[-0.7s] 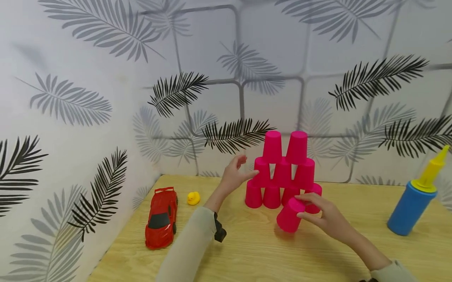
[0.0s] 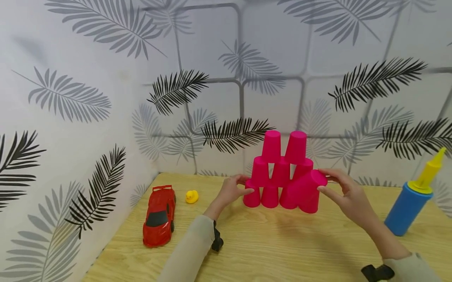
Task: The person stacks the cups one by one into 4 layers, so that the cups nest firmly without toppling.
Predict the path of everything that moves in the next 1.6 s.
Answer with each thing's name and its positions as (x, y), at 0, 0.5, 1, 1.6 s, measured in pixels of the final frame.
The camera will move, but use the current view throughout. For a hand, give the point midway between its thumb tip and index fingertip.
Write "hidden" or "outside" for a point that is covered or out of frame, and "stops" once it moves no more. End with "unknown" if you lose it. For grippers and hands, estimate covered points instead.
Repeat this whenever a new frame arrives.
pink plastic cup: (309, 185) (317, 131) (297, 116) (289, 118)
right hand: (313, 178) (321, 128) (301, 108) (290, 109)

